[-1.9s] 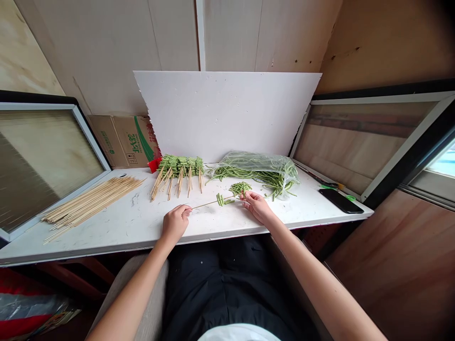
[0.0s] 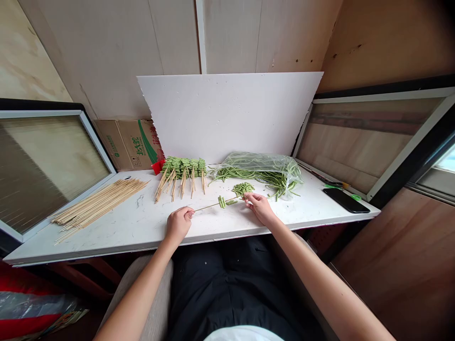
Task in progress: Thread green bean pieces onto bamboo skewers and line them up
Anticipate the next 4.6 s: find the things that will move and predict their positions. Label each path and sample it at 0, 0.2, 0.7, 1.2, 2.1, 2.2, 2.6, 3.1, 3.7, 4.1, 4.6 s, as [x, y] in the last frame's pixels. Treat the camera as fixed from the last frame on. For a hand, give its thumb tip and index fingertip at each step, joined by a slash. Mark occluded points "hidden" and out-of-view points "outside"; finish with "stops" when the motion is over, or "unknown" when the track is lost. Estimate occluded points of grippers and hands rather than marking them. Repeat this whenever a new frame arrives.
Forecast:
short green bean piece: [244, 197] [243, 197] [242, 197] [241, 197] [242, 196] [243, 196] [241, 196] [241, 196] [241, 196] [232, 201] [230, 202]
right hand: [245, 193]/[243, 197] [245, 194]/[242, 197] [243, 193]/[241, 198] [243, 194]/[240, 198] [242, 193]/[241, 201] [242, 193]/[242, 201] [241, 192]/[240, 197] [241, 192]/[240, 200] [241, 192]/[240, 200] [232, 198]/[232, 207] [231, 200]/[231, 205]

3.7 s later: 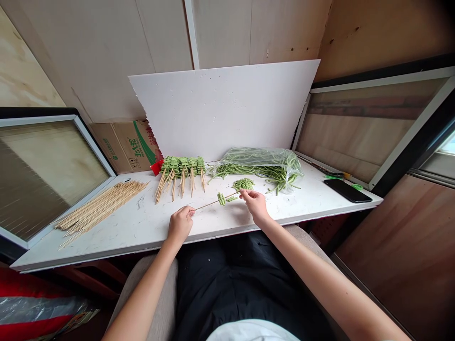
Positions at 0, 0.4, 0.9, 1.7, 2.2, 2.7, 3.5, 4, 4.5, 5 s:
short green bean piece: [240, 192] [232, 198] [230, 198] [222, 190] [223, 191] [225, 192] [224, 192] [226, 194] stops
short green bean piece: hidden hidden hidden [233, 197] [231, 198] [231, 202] [232, 200] [241, 192] [248, 190] [247, 191]
right hand: [240, 188]/[240, 196] [231, 195]/[232, 204] [231, 196]/[231, 202] [241, 200]/[236, 192] [238, 203]/[231, 198] [233, 202]/[231, 203] [235, 200]/[232, 200] [240, 192]/[240, 192] [247, 187]/[244, 188] [247, 188]/[244, 189]

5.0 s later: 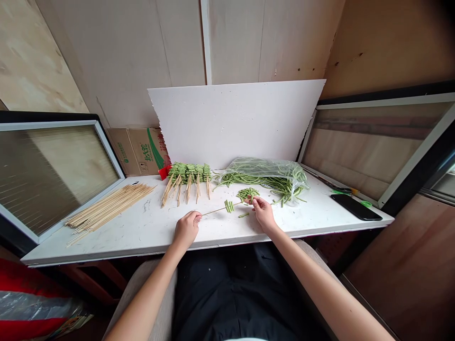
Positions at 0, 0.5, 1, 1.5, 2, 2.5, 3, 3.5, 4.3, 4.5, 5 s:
short green bean piece: [252, 201] [252, 200] [250, 202] [251, 203] [250, 199] [250, 202] [247, 202] [247, 202] [235, 208] [234, 208] [232, 202]
right hand: [252, 197]/[249, 198] [252, 197]/[248, 198] [250, 198]/[247, 201] [249, 199]/[247, 203] [252, 196]/[248, 199] [250, 198]/[249, 202] [248, 200]/[247, 204] [246, 199]/[247, 204] [235, 207]/[237, 212] [234, 207]/[236, 212] [244, 214]/[242, 216]

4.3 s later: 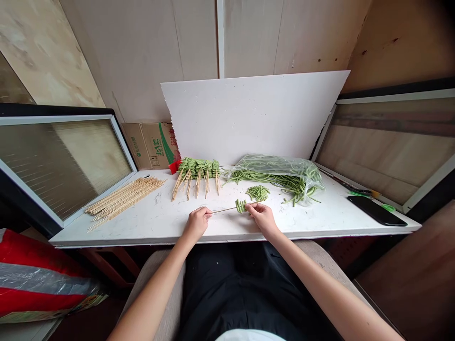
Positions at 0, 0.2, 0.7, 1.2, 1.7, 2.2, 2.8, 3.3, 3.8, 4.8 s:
short green bean piece: [253, 213] [253, 213] [253, 214] [261, 198] stops
right hand: [245, 204]/[247, 210] [244, 204]/[246, 210] [254, 212]/[252, 214] [263, 198]/[260, 197] stops

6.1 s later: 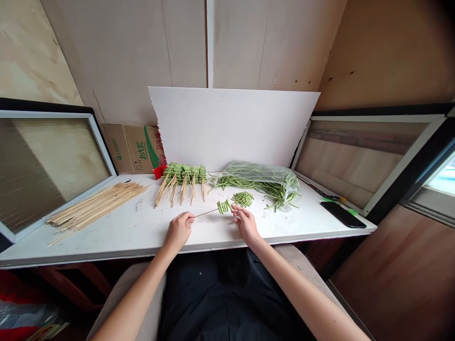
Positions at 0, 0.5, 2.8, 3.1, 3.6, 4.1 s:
short green bean piece: [230, 206] [228, 201] [229, 208] [225, 201] [221, 195] [223, 198]
right hand: [235, 211]/[232, 207] [241, 210]/[238, 202] [252, 174]/[249, 176] [249, 171]/[247, 173] [248, 173]/[248, 169] unknown

